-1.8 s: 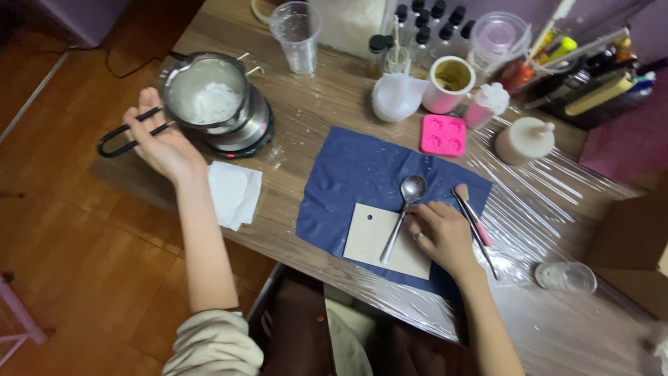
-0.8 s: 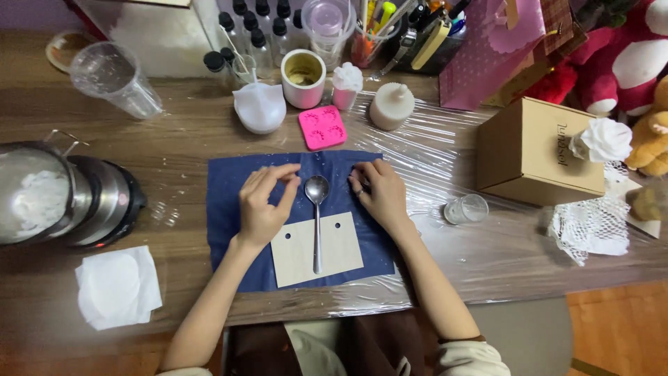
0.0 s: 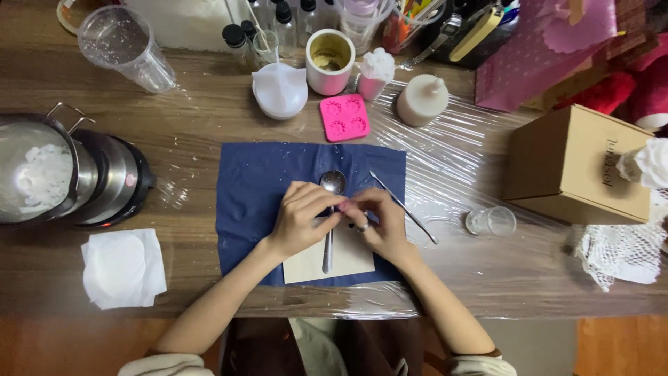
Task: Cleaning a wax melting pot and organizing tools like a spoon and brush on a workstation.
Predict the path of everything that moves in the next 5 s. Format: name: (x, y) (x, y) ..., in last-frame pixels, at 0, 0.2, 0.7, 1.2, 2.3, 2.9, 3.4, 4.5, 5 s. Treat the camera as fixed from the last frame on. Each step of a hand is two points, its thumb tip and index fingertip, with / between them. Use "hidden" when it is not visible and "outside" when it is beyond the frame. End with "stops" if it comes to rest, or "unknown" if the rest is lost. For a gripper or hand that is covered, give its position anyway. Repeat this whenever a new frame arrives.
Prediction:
pink-handled brush: (350, 211) (350, 205) (348, 207) (364, 207) hidden (327, 207) stops
small clear cup: (491, 221) (491, 221) (491, 221) (491, 221) (328, 197) (274, 180) (290, 183) (305, 182) (295, 187)
thin metal spatula: (404, 208) (404, 208) (404, 208) (404, 208) (404, 208) (384, 188) (349, 197) (343, 196) (373, 171)
left hand: (342, 209)/(345, 201) (339, 208)/(340, 206) (329, 197)/(327, 193) (331, 198)/(334, 195) (312, 228)/(320, 164) (240, 154)/(276, 164) (251, 161)/(281, 170) (264, 161)/(293, 162) (265, 160)/(286, 162)
right hand: (347, 208)/(355, 199) (346, 212)/(354, 198) (341, 214)/(345, 202) (344, 208)/(346, 200) (324, 225)/(338, 214) (392, 199)/(399, 194) (343, 195)/(337, 191) (337, 195)/(315, 193) (373, 176)/(372, 168)

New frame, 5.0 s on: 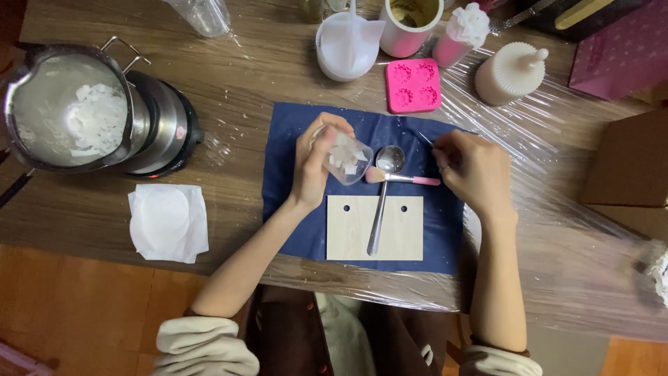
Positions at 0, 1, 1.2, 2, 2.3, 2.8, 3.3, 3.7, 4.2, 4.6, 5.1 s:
small clear cup: (345, 158) (365, 151) (357, 146) (344, 139) (260, 155) outside outside outside outside outside outside
thin metal spatula: (438, 150) (395, 169) (402, 180) (433, 161) (419, 156) (63, 148) (28, 134) (35, 132) outside outside outside
left hand: (329, 125)/(347, 129) (348, 148)/(361, 128) (327, 137)/(347, 123) (320, 125)/(335, 113) (226, 169)/(247, 129) (51, 179)/outside (37, 160)/outside (30, 154)/outside (23, 156)/outside (19, 158)/outside (9, 152)/outside
right hand: (439, 156)/(439, 147) (409, 179)/(386, 158) (409, 189)/(388, 165) (425, 160)/(427, 149) (429, 185)/(417, 142) (100, 106)/(118, 99) (66, 104)/(46, 106) (65, 112)/(49, 117) (55, 105)/(27, 111) (77, 90)/(62, 95) (55, 118)/(40, 124)

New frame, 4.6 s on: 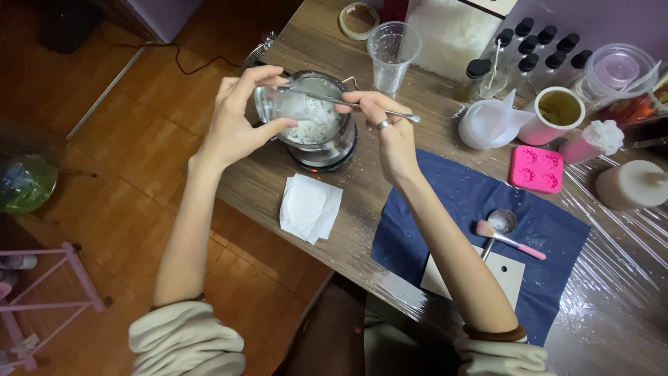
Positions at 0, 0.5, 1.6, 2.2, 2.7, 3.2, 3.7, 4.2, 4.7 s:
small clear cup: (282, 104) (286, 103) (310, 119) (438, 187) stops
thin metal spatula: (347, 103) (346, 114) (527, 161) (589, 240) (618, 251) (632, 256) (626, 253) (589, 239) (598, 249)
left hand: (298, 125)/(281, 73) (296, 121)/(287, 81) (337, 136)/(292, 93) (450, 208)/(450, 174) (504, 230)/(480, 220) (494, 221)/(475, 217) (488, 187)/(476, 188) (310, 91)/(310, 98) (448, 199)/(439, 159)
right hand: (363, 99)/(345, 99) (346, 109)/(330, 110) (555, 165)/(531, 161) (610, 239)/(580, 238) (623, 241)/(593, 237) (634, 242)/(601, 237) (630, 239)/(599, 235) (608, 235)/(590, 239) (606, 237)/(587, 239)

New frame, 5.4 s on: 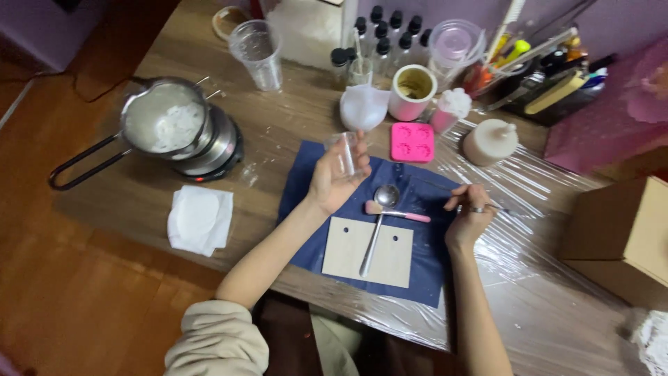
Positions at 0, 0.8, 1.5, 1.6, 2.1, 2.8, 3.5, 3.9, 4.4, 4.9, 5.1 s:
small clear cup: (347, 155) (356, 171) (360, 172) (357, 172) (358, 167) (328, 124) stops
thin metal spatula: (470, 201) (462, 200) (442, 191) (449, 191) (441, 186) (439, 173) (419, 187) (426, 179) (416, 190) stops
left hand: (345, 138)/(362, 132) (332, 140)/(369, 141) (352, 158)/(366, 144) (334, 149)/(367, 145) (353, 171)/(362, 135) (337, 128)/(316, 107) (139, 155)/(87, 122) (272, 154)/(269, 144) (276, 147)/(270, 150) (176, 101)/(174, 106) (122, 107)/(129, 87)
right hand: (473, 186)/(455, 193) (471, 188)/(452, 196) (447, 209)/(432, 194) (450, 197)/(439, 202) (440, 184)/(461, 165) (434, 183)/(432, 181) (421, 190)/(416, 191) (428, 190)/(427, 190) (417, 194)/(418, 193) (421, 195)/(420, 195) (423, 195)/(420, 195)

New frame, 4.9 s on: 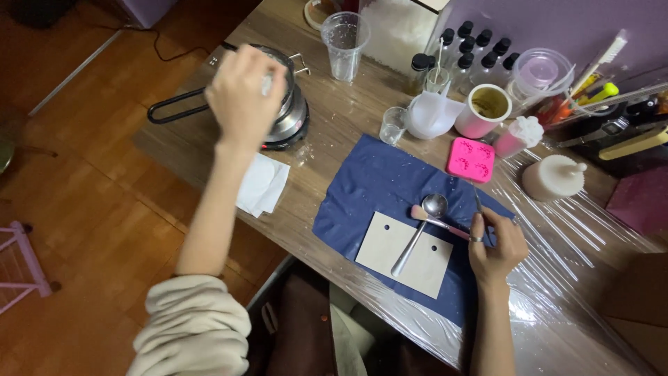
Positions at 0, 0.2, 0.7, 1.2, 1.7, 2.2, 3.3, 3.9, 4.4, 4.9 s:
thin metal spatula: (479, 207) (480, 204) (479, 210) (497, 207) (566, 225) (525, 219) (510, 235) stops
white wax flower: hidden hidden hidden outside outside outside outside outside (585, 134) (557, 136)
left hand: (282, 68)/(280, 72) (234, 64)/(244, 48) (254, 114)/(223, 54) (292, 127)/(285, 92) (355, 188)/(359, 191) (323, 206)/(327, 220) (310, 211)/(324, 223) (316, 208)/(329, 222) stops
right hand: (482, 213)/(480, 212) (483, 213)/(480, 212) (481, 214)/(481, 210) (507, 215)/(507, 209) (568, 226)/(569, 222) (529, 216)/(529, 215) outside outside (572, 154)/(595, 105) (538, 156)/(563, 115)

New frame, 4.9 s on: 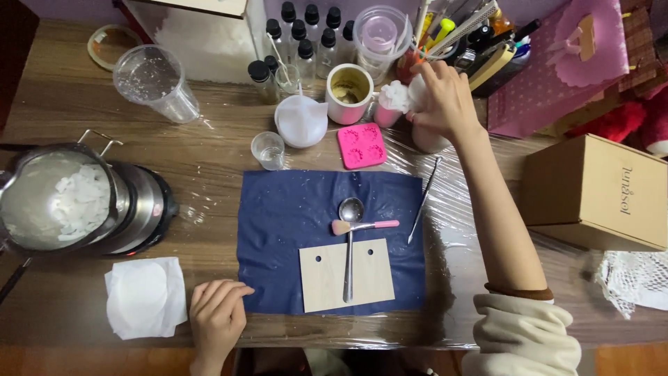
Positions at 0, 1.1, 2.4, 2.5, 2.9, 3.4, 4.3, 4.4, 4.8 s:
white wax flower: (420, 93) (423, 88) (426, 96) (426, 96) (426, 96) (426, 96) (424, 93) (424, 93) (468, 105)
beige jar lid with knob: (442, 122) (442, 122) (467, 127) (466, 129) (465, 131) (467, 124) (418, 157) stops
beige ribbed jar: (429, 138) (429, 138) (458, 139) stops
right hand: (413, 116)/(415, 71) (426, 105)/(426, 86) (456, 131)/(475, 87) (454, 137)/(478, 90) (454, 138)/(473, 101) (450, 137)/(473, 98) (450, 93)/(436, 82) (447, 90)/(438, 87) (489, 100)/(489, 100)

